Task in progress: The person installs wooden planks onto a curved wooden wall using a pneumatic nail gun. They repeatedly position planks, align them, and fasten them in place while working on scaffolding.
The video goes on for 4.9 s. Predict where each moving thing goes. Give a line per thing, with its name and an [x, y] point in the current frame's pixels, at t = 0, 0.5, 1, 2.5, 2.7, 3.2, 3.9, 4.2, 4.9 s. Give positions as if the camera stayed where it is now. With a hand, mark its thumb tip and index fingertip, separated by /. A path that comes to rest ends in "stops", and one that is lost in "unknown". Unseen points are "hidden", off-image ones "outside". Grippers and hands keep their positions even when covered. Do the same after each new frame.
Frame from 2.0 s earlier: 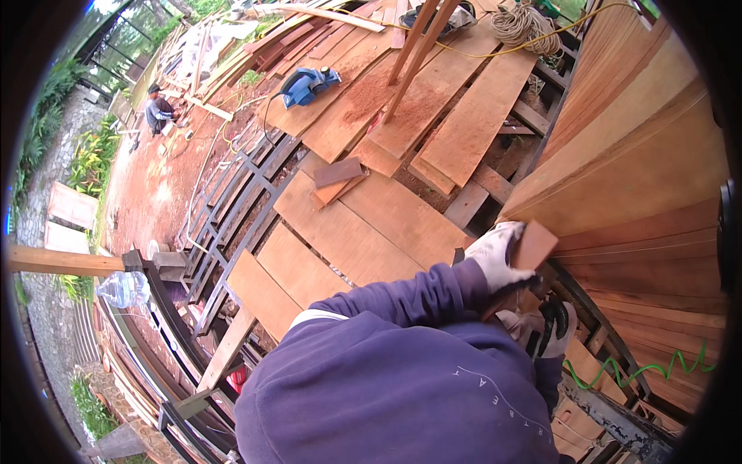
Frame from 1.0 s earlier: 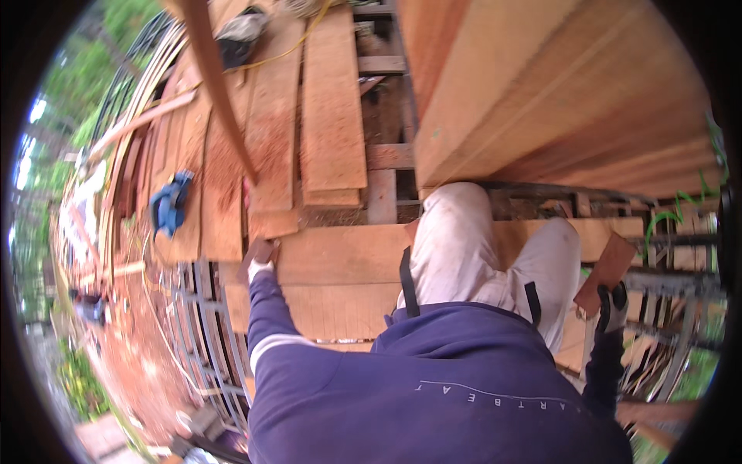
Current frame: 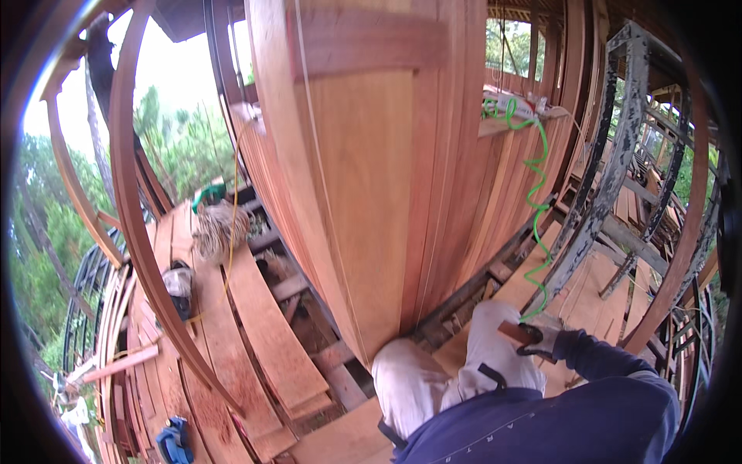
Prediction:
narrow reddish-brown wooden plank: [517, 333] [491, 327] [513, 201] [470, 86] [457, 64] [353, 44] [335, 44] [357, 47] [344, 47]
wider brown wooden plank: [278, 450] [281, 403] [350, 101] [378, 47] [350, 51] [362, 70] [346, 71] [335, 82] hidden
left hand: [303, 402]/[297, 400] [343, 344]/[338, 335] [348, 171]/[336, 152] [327, 85]/[331, 88] [303, 105]/[324, 96] [349, 109]/[357, 99] [350, 113]/[346, 89] [333, 109]/[341, 108] [346, 121]/[333, 109]
right hand: [519, 357]/[518, 334] [492, 347]/[490, 324] [522, 230]/[483, 193] [463, 84]/[457, 63] [457, 109]/[491, 39] [384, 80]/[365, 11] [377, 67]/[343, 35] [368, 83]/[334, 38] [344, 77]/[309, 40]

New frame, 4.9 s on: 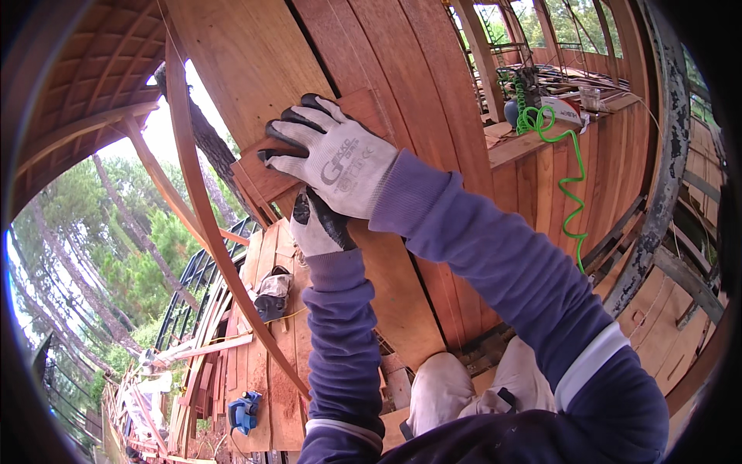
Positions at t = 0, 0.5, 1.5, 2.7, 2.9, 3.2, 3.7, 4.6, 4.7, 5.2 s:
narrow reddish-brown wooden plank: [299, 151] [303, 149] [308, 146] [328, 138] [331, 137] [333, 136] [333, 136] [332, 138] [334, 135] [323, 143]
left hand: [334, 192]/[325, 183] [344, 195]/[335, 179] [325, 209]/[317, 191] [299, 183]/[298, 117] [299, 182]/[299, 115] [300, 183]/[301, 117] [300, 184]/[301, 117] [307, 181]/[302, 115] [310, 179]/[304, 115] [342, 179]/[324, 131]
right hand: [304, 175]/[272, 157] [311, 176]/[280, 154] [324, 174]/[289, 153] [383, 156]/[387, 132] [381, 150]/[385, 121] [383, 150]/[387, 120] [381, 149]/[387, 120] [411, 160]/[409, 142] [408, 158]/[410, 131] [364, 155]/[336, 117]

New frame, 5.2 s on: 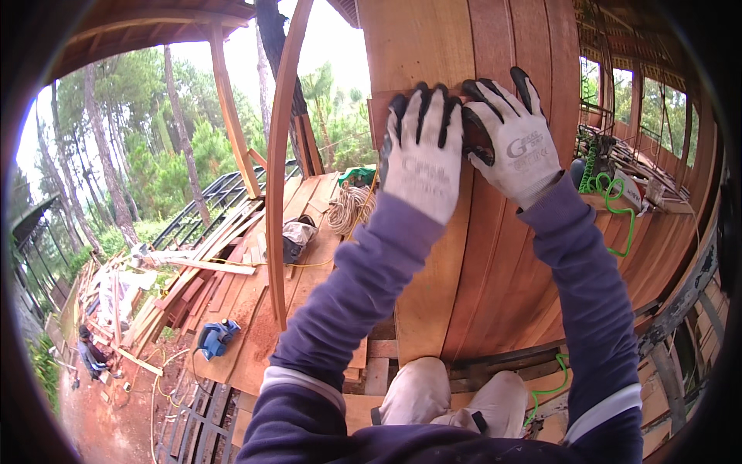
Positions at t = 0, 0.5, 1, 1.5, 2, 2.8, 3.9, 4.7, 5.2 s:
narrow reddish-brown wooden plank: [446, 118] [433, 116] [446, 133] [382, 229] [468, 321] [511, 408] outside outside outside
wider brown wooden plank: hidden hidden [432, 101] [366, 200] [432, 328] [458, 372] [448, 403] [441, 403] [435, 437]
left hand: [449, 158]/[456, 109] [472, 204]/[458, 161] [461, 209]/[448, 168] [389, 251]/[374, 228] [418, 360]/[432, 342] [440, 372]/[449, 365] [430, 390]/[441, 385] [450, 388]/[438, 404] [445, 437]/[429, 447]
right hand: [472, 147]/[467, 102] [480, 148]/[475, 105] [490, 154]/[484, 109] [438, 235]/[438, 185] [471, 363]/[480, 338] [502, 432]/[511, 417] outside outside outside

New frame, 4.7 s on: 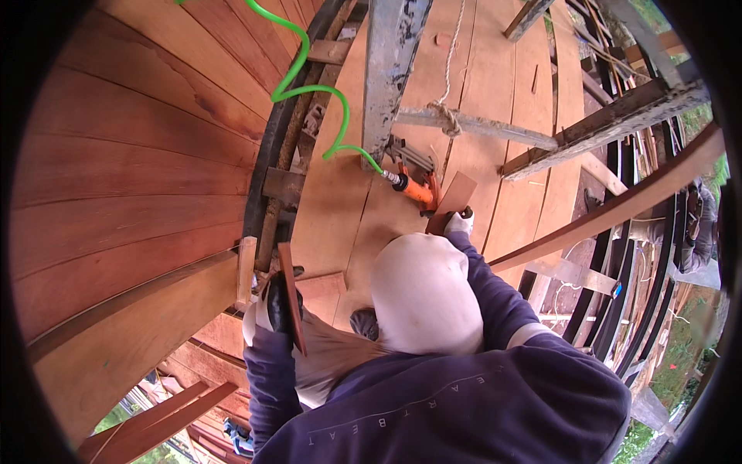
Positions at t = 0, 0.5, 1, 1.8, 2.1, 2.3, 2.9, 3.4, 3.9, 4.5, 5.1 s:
narrow reddish-brown wooden plank: [442, 218] [444, 217] [500, 254] outside outside outside hidden outside outside hidden hidden
wider brown wooden plank: [292, 298] [339, 331] [278, 438] outside outside outside hidden outside outside hidden hidden
left hand: [271, 282]/[292, 299] [343, 326]/[353, 336] [253, 425]/[271, 426] outside outside outside unknown
right hand: [453, 211]/[460, 203] [441, 247]/[438, 247] [522, 318]/[521, 313] [428, 262]/[418, 249] outside outside unknown

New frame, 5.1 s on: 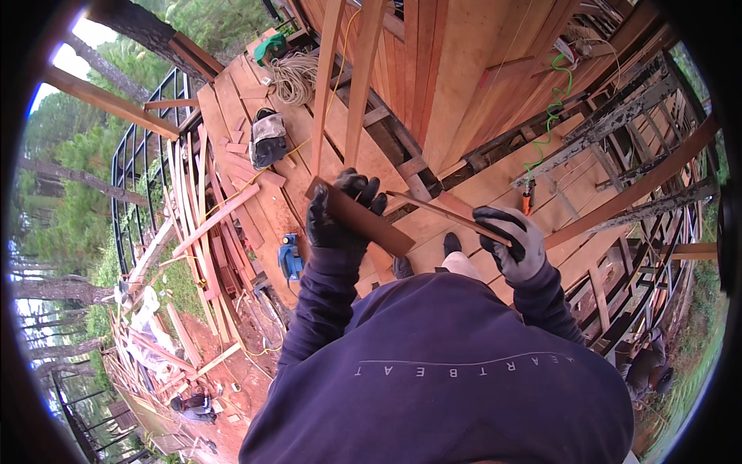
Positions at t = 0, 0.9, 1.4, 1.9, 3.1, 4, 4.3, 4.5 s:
narrow reddish-brown wooden plank: [450, 217] [464, 230] [462, 226] [464, 236] [477, 222] [461, 217] [468, 216] [469, 217]
wider brown wooden plank: [361, 217] [398, 225] [412, 224] [420, 227] [423, 218] [405, 229] [414, 229] [415, 228]
left hand: [321, 185]/[350, 174] [377, 167]/[405, 197] [400, 157]/[433, 186] [416, 172]/[435, 194] [427, 184]/[436, 191] [412, 180]/[428, 205] [417, 174]/[434, 201] [420, 175]/[435, 203]
right hand: [489, 243]/[486, 217] [493, 291]/[496, 257] [484, 282]/[490, 256] [489, 278]/[498, 248] [497, 258]/[498, 228] [501, 243]/[485, 227] [493, 252]/[479, 236] [490, 258]/[479, 236]

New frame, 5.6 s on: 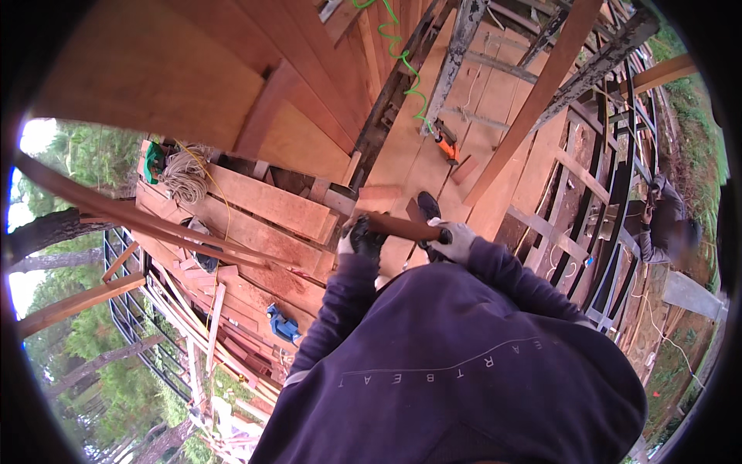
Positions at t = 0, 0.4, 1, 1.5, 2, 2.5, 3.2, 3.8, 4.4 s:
narrow reddish-brown wooden plank: [401, 227] [445, 180] [450, 169] [461, 168] [461, 174] [460, 181] [404, 145] [375, 142] [326, 140]
wider brown wooden plank: [385, 226] [424, 182] [448, 156] [445, 160] [442, 163] [445, 149] [445, 149] [445, 149] hidden
left hand: [358, 220]/[364, 214] [380, 227]/[382, 229] [378, 216]/[358, 212] [321, 165]/[313, 158] [323, 162]/[314, 153] [326, 160]/[319, 152] [409, 149]/[410, 143] [369, 138]/[380, 131] [327, 146]/[310, 139]
right hand: [432, 241]/[431, 234] [458, 190]/[458, 197] [455, 173]/[456, 181] [443, 180]/[445, 184] [443, 205]/[445, 207] [456, 193]/[468, 185] [449, 154]/[451, 152] [457, 177]/[475, 176] [456, 152]/[471, 145]

